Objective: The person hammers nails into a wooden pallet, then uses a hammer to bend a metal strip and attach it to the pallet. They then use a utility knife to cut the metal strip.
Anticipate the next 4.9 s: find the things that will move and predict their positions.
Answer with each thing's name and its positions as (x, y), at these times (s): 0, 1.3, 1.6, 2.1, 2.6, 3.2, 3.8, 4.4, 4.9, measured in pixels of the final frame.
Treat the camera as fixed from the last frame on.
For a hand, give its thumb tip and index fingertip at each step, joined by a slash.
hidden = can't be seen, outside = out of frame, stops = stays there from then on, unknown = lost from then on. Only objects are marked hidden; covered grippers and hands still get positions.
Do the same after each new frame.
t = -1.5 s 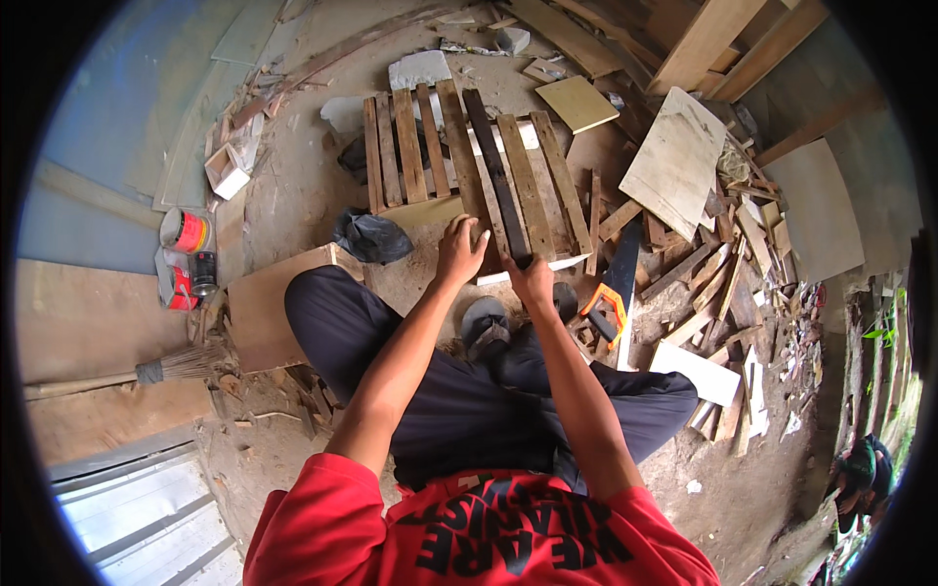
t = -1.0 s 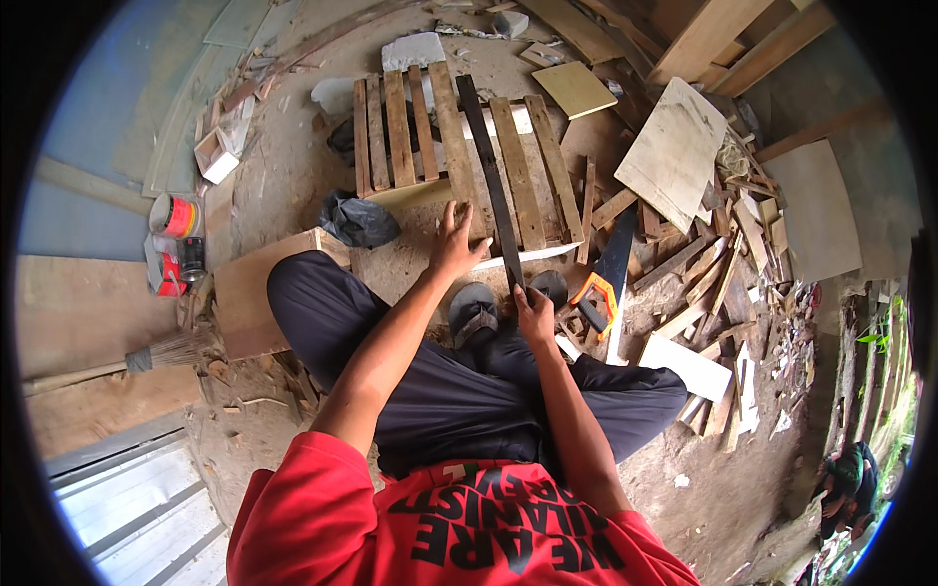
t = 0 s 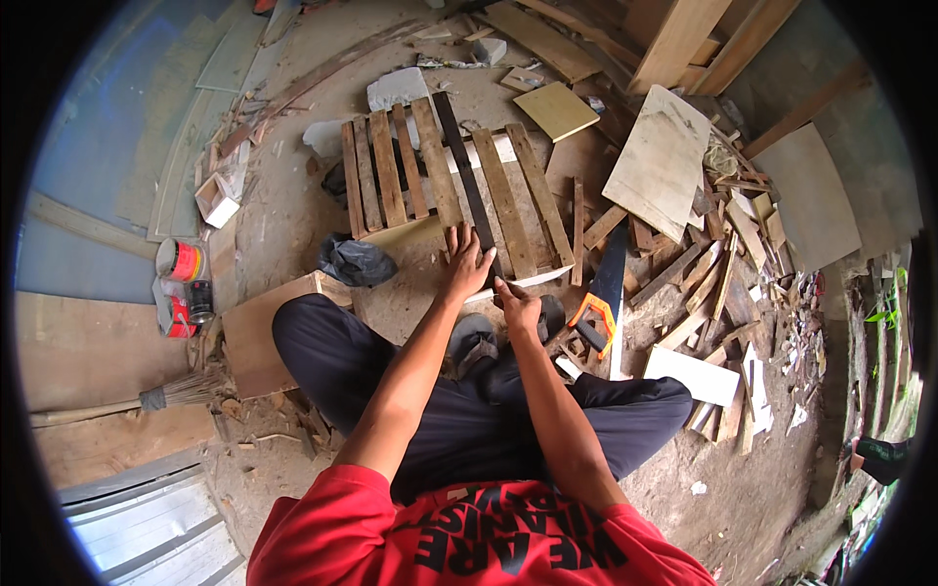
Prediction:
left hand: (495, 251)/(473, 228) (496, 280)/(502, 236) (504, 287)/(503, 240) (501, 288)/(501, 240) (498, 287)/(499, 244) (497, 287)/(499, 245) (499, 289)/(501, 244) (491, 265)/(476, 225) (486, 239)/(467, 220)

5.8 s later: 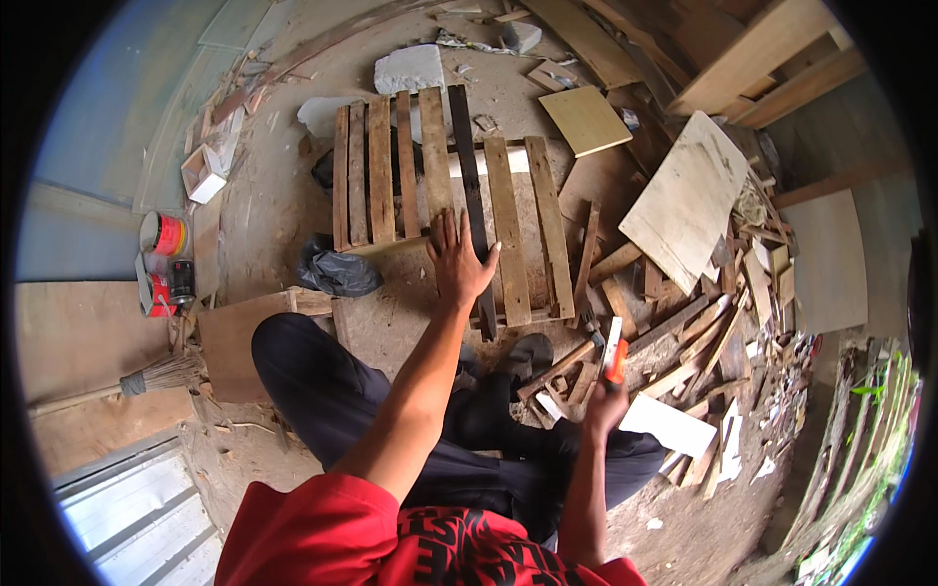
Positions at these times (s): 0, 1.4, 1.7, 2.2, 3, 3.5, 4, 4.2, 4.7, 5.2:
dark wooden slat: (473, 209) (473, 209) (473, 209) (473, 209) (474, 210) (460, 200) (505, 277) stops
hand saw with orange handle: (614, 349) (521, 135) (537, 140) (524, 139) (693, 195) (657, 393) (634, 395) (624, 403) (582, 420) (581, 427)
left hand: (495, 243)/(462, 210) (491, 260)/(470, 224) (491, 261)/(470, 225) (491, 256)/(472, 219) (495, 250)/(461, 227) (465, 229)/(457, 214) (468, 280)/(473, 259) (468, 283)/(470, 259) (556, 308)/(560, 279) (562, 301)/(560, 277)
right hand: (602, 372)/(609, 372) (593, 110)/(599, 125) (610, 117)/(611, 133) (607, 116)/(608, 129) (740, 260)/(718, 276) (641, 423)/(624, 429) (612, 439)/(600, 446) (597, 449)/(586, 452) (550, 444)/(548, 454) (544, 454)/(542, 468)

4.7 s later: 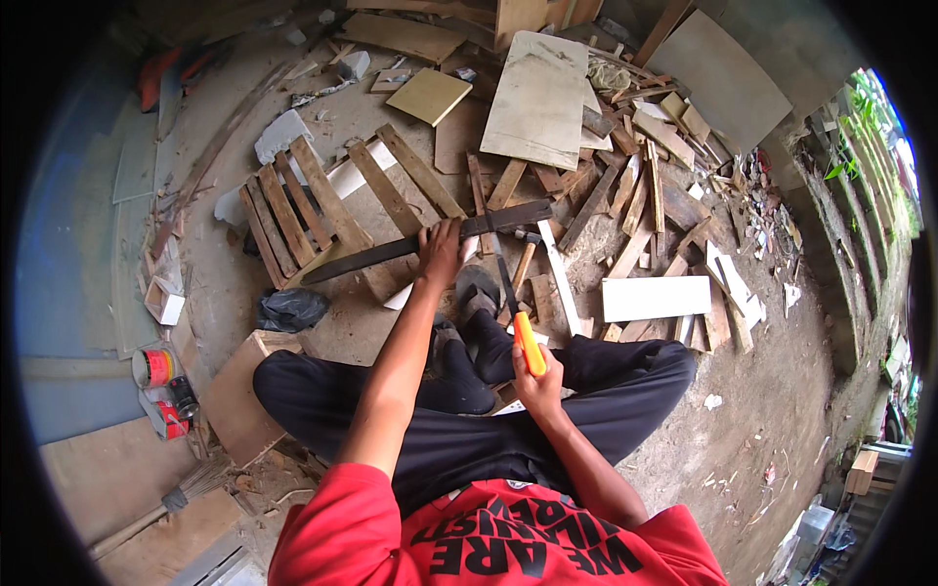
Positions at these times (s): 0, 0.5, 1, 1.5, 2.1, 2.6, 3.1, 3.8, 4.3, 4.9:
hand saw with orange handle: (509, 293) (507, 299) (510, 293) (512, 307) (508, 277) (505, 268) (506, 297) (506, 288) (517, 297) (515, 300)
left hand: (469, 240)/(458, 215) (472, 232)/(460, 215) (474, 231)/(462, 221) (475, 233)/(462, 218) (473, 234)/(461, 219) (473, 231)/(460, 218) (460, 207)/(447, 218) (452, 210)/(446, 226) (475, 245)/(457, 227) (460, 247)/(452, 233)
right hand: (515, 346)/(523, 359) (516, 358)/(525, 375) (526, 342)/(531, 360) (525, 363)/(533, 379) (523, 330)/(525, 343) (516, 312)/(518, 320) (518, 361)/(521, 364) (515, 345)/(522, 361) (533, 350)/(531, 356) (528, 355)/(527, 364)

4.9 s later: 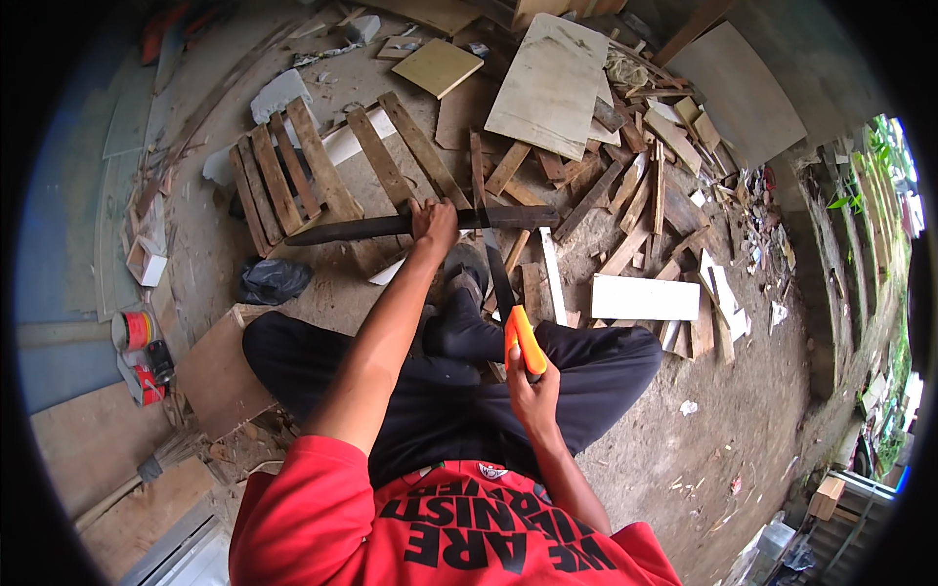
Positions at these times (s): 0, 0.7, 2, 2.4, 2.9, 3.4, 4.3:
hand saw with orange handle: (504, 290) (499, 296) (502, 319) (500, 296) (507, 309) (512, 310) (507, 299)
right hand: (512, 349)/(510, 356) (499, 353)/(501, 362) (501, 377)/(505, 382) (503, 350)/(504, 360) (514, 361)/(514, 368) (522, 364)/(519, 365) (513, 351)/(513, 354)

